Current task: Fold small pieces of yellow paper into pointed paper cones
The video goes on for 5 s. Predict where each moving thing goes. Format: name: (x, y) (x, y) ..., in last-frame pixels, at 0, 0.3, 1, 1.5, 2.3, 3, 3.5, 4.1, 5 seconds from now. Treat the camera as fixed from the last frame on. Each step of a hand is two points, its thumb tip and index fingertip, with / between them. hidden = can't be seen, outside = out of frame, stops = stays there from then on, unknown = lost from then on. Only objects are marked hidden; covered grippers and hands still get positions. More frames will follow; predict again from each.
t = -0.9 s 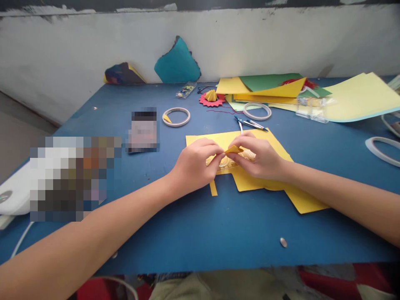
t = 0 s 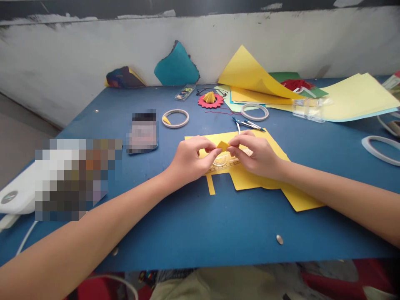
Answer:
left hand: (221, 150)/(218, 154) (223, 149)/(219, 154) (219, 150)/(222, 156) (222, 152)/(222, 160) stops

